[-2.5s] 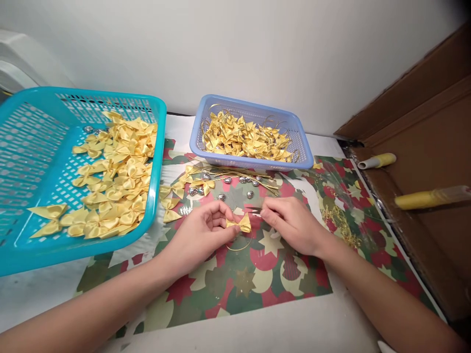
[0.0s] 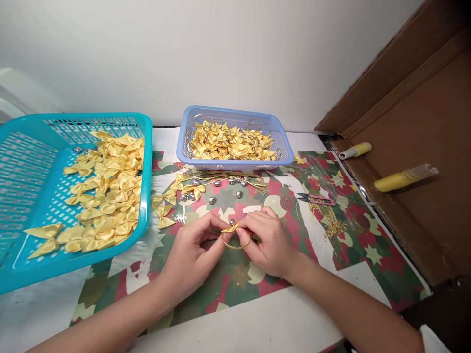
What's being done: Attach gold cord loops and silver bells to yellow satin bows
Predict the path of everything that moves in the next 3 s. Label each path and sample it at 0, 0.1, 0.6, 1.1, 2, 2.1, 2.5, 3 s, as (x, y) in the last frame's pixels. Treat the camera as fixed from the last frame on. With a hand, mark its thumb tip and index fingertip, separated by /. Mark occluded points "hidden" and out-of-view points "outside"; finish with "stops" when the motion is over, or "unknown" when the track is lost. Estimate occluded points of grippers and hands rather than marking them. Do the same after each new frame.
yellow satin bow with gold cord loop: (233, 229) (232, 230) (233, 231) (233, 233) (231, 230) (236, 224) (267, 124) hidden
left hand: (232, 233)/(231, 235) (232, 232)/(231, 238) (231, 233)/(229, 245) (231, 233)/(225, 249) (229, 237)/(225, 253) (230, 239)/(225, 255) (256, 268)/(261, 267) (310, 190)/(290, 170)
right hand: (241, 229)/(241, 239) (241, 229)/(241, 241) (241, 231)/(244, 243) (241, 235)/(251, 246) (236, 224)/(233, 215) (233, 228)/(223, 213) (266, 117)/(264, 113) (252, 106)/(246, 103)

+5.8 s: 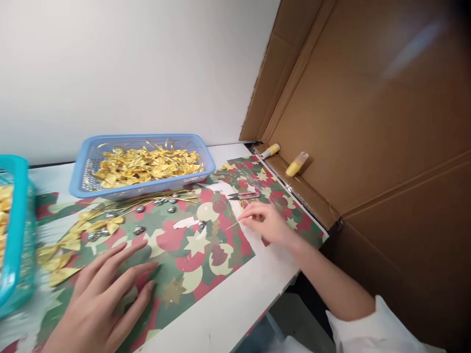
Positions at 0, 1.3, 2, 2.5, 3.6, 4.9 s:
large yellow thread spool: (297, 165) (295, 167) (110, 299) (152, 248) (217, 199) (217, 207)
left hand: (141, 289)/(164, 261) (157, 309)/(174, 298) (127, 275)/(140, 248) unknown
right hand: (245, 218)/(243, 220) (302, 155)/(304, 151) (156, 277)/(162, 242) (187, 225)/(180, 217) (244, 192)/(238, 201) (250, 194)/(239, 209)

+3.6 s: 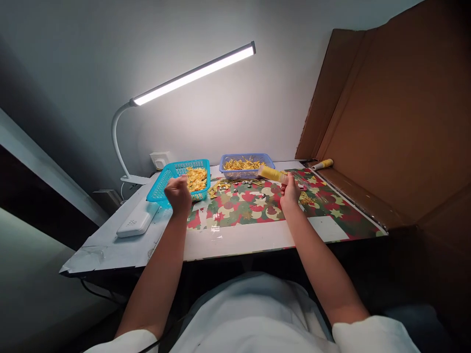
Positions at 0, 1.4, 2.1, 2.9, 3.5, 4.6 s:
large yellow thread spool: (273, 175) (272, 175) (246, 185) (279, 176) (255, 181) (244, 190)
left hand: (186, 172)/(186, 182) (182, 168)/(187, 163) (226, 180)/(236, 181) (142, 172)/(152, 173) (150, 168)/(159, 178) (216, 214)/(207, 227)
right hand: (289, 173)/(286, 179) (291, 169)/(285, 181) (264, 177)/(260, 184) (299, 172)/(295, 182) (258, 162)/(264, 170) (233, 177)/(245, 175)

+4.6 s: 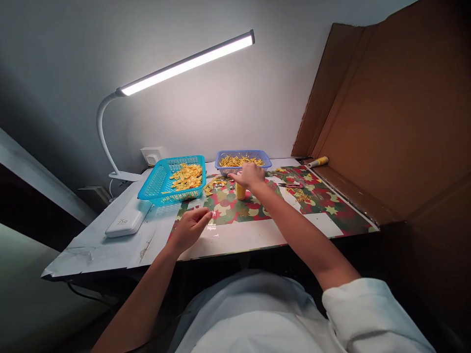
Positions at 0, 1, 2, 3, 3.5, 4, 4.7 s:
pink thread snips: (291, 185) (291, 185) (307, 161) (258, 183) hidden hidden (306, 187)
large yellow thread spool: (241, 187) (242, 188) (242, 188) (242, 188) (296, 163) (315, 166) (347, 169)
left hand: (213, 213)/(203, 226) (175, 203)/(172, 212) (175, 204)/(172, 214) (175, 205)/(173, 215) (179, 207)/(176, 213) stops
right hand: (230, 175)/(242, 172) (273, 175)/(277, 175) (298, 162)/(296, 166) (250, 187)/(260, 194) (296, 152)/(300, 149) unknown

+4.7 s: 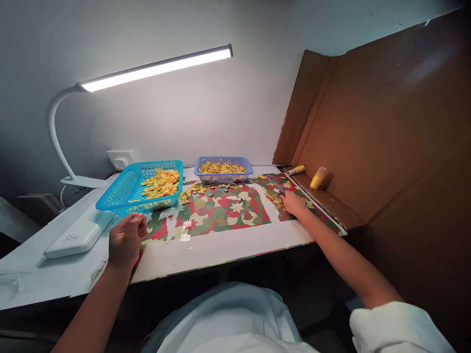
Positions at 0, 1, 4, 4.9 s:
left hand: (146, 218)/(141, 228) (150, 191)/(138, 206) (87, 145)/(117, 153) (211, 188)/(209, 201)
right hand: (281, 199)/(284, 195) (168, 203)/(180, 217) (264, 170)/(250, 173) (250, 168)/(242, 173)

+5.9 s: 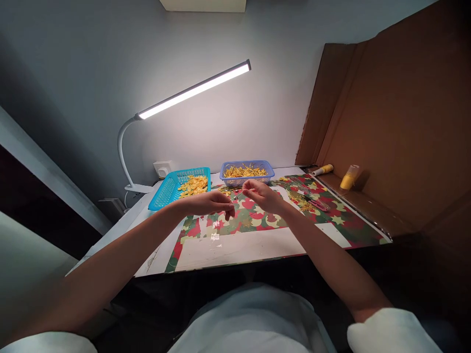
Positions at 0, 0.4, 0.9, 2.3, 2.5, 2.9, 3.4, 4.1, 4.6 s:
thin sewing needle: hidden hidden hidden hidden hidden hidden hidden (226, 190) (236, 193)
left hand: (236, 208)/(233, 221) (230, 204)/(229, 217) (217, 194)/(212, 204) (225, 177)/(225, 186) (228, 176)/(228, 184) (231, 178)/(233, 185) (221, 185)/(217, 191) (209, 192)/(195, 195) (169, 188)/(159, 199)
right hand: (241, 190)/(246, 195) (255, 185)/(254, 192) (257, 190)/(260, 193) (223, 173)/(230, 171) (224, 170)/(230, 170) (222, 172)/(230, 170) (237, 176)/(240, 172) (227, 186)/(231, 194) (236, 189)/(240, 194)

